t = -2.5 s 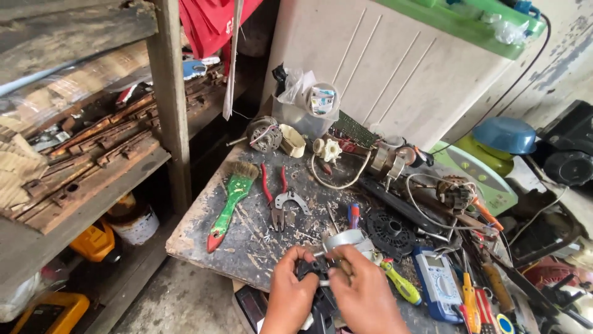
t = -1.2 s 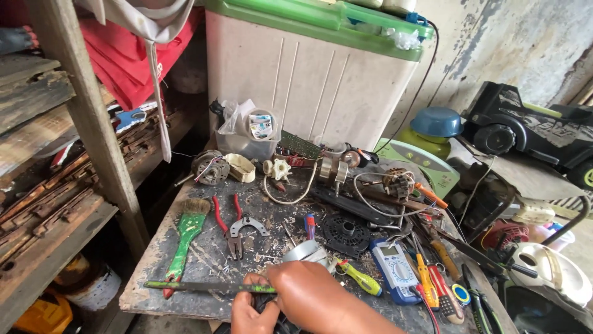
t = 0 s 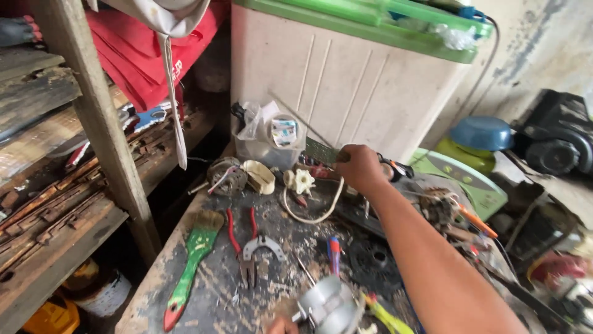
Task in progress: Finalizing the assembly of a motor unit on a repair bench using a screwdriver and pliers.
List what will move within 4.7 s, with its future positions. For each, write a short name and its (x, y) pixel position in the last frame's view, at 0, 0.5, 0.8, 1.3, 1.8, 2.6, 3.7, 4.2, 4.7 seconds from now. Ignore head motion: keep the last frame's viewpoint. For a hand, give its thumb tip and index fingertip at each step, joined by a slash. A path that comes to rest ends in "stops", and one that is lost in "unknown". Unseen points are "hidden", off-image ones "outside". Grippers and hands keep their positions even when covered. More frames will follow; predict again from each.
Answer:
silver electric motor: (328, 304) (328, 304) (328, 304) (328, 304) (335, 314) (343, 323) outside outside outside
green hacksaw blade: (310, 128) (294, 120) (313, 122) (377, 249) (369, 274) stops
right hand: (337, 166)/(337, 166) (328, 160)/(322, 158) (345, 158)/(347, 157) (408, 298)/(401, 278) outside/(341, 285) outside/(360, 295) outside outside outside

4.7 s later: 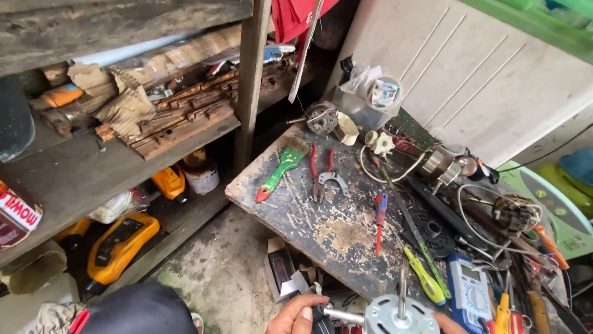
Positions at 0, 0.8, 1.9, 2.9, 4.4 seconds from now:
silver electric motor: (400, 319) (375, 304) outside outside outside
black plastic fan stand: (321, 323) outside outside outside hidden
left hand: (311, 304)/(329, 302) (308, 314)/(311, 292) outside/(301, 288) outside/(311, 290) unknown
right hand: (418, 318)/(417, 297) outside/(364, 285) outside/(401, 320) outside/(378, 329) outside/(421, 328)

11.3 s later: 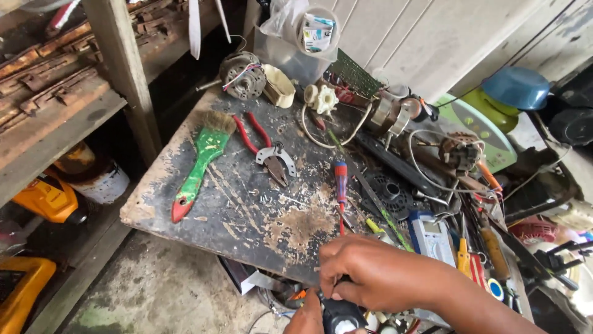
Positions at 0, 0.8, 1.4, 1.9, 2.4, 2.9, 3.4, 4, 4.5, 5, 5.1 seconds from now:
red and blue screwdriver: (341, 193) (341, 193) (341, 193) (341, 193) (341, 193) (349, 182) (407, 293) (403, 295) (420, 296) (450, 305) (460, 309)
left hand: (363, 326)/(321, 284) (345, 319)/(317, 281) (347, 325)/(309, 277) (361, 324)/(310, 279) (370, 328)/(330, 287) (368, 329)/(318, 284) (370, 323)/(312, 282) (368, 330)/(332, 291) (357, 322)/(325, 299) (345, 304)/(321, 297) (345, 300)/(323, 295)
right hand: (331, 292)/(333, 300) (328, 289)/(330, 299) (332, 300)/(330, 302) (331, 303)/(326, 299) (348, 268)/(334, 271) (343, 182)/(345, 156) (399, 300)/(458, 273) (405, 296)/(459, 281) (422, 292)/(479, 287) (456, 302)/(507, 295) (467, 303)/(524, 300)

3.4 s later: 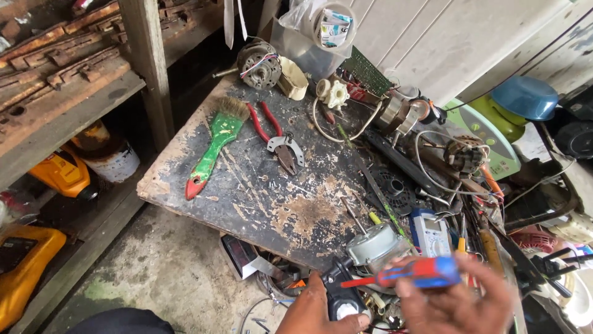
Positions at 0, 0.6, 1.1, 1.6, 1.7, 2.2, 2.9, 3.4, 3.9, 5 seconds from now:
black plastic fan stand: (344, 297) (342, 299) (341, 299) (345, 303) (345, 302) (353, 303) (359, 304) stops
red and blue screwdriver: (408, 276) (402, 281) (419, 282) (446, 291) (456, 296) (453, 298) (445, 304) (448, 306) (447, 303) (408, 304)
left hand: (368, 310)/(313, 271) (366, 316)/(332, 280) (356, 308)/(325, 287) (344, 293)/(321, 286) (344, 289)/(322, 284) (338, 297)/(322, 287) (348, 295)/(347, 288) (349, 299)/(354, 292) (353, 302)/(360, 293) (353, 296)/(338, 293)
right hand: (399, 283)/(456, 260) (404, 283)/(457, 270) (420, 279)/(475, 276) (453, 289)/(501, 285) (463, 291)/(517, 291) (460, 297)/(512, 296) (451, 298)/(503, 301) (456, 303)/(505, 303) (466, 302)/(504, 305) (460, 301)/(404, 290)

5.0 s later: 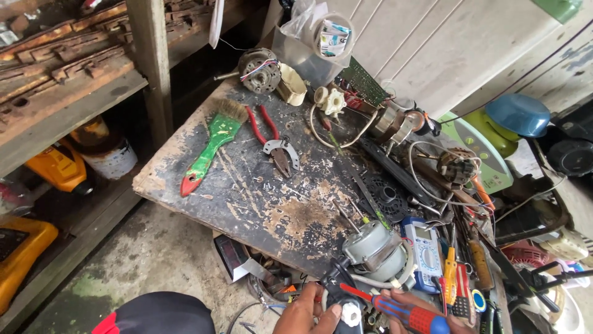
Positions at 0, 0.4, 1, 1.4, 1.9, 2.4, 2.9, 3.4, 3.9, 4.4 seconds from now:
black plastic fan stand: (347, 304) (344, 309) (343, 321) (342, 328) (341, 329) (339, 326) (340, 326) (339, 327) (342, 327) (345, 327)
red and blue screwdriver: (397, 309) (376, 315) (342, 296) (340, 294) (335, 294) (337, 292) (338, 288) (343, 291) (347, 291) (341, 293)
left hand: (342, 299)/(328, 296) (340, 302)/(326, 303) (333, 302)/(322, 300) stops
right hand: (448, 308)/(394, 295) (405, 322)/(371, 295) (364, 323)/(344, 297) (345, 314)/(367, 314) (340, 333)/(354, 318) (332, 317)/(363, 312) (359, 316)/(358, 303) (341, 308)/(380, 312) (345, 297)/(393, 312) (337, 312)/(367, 314)

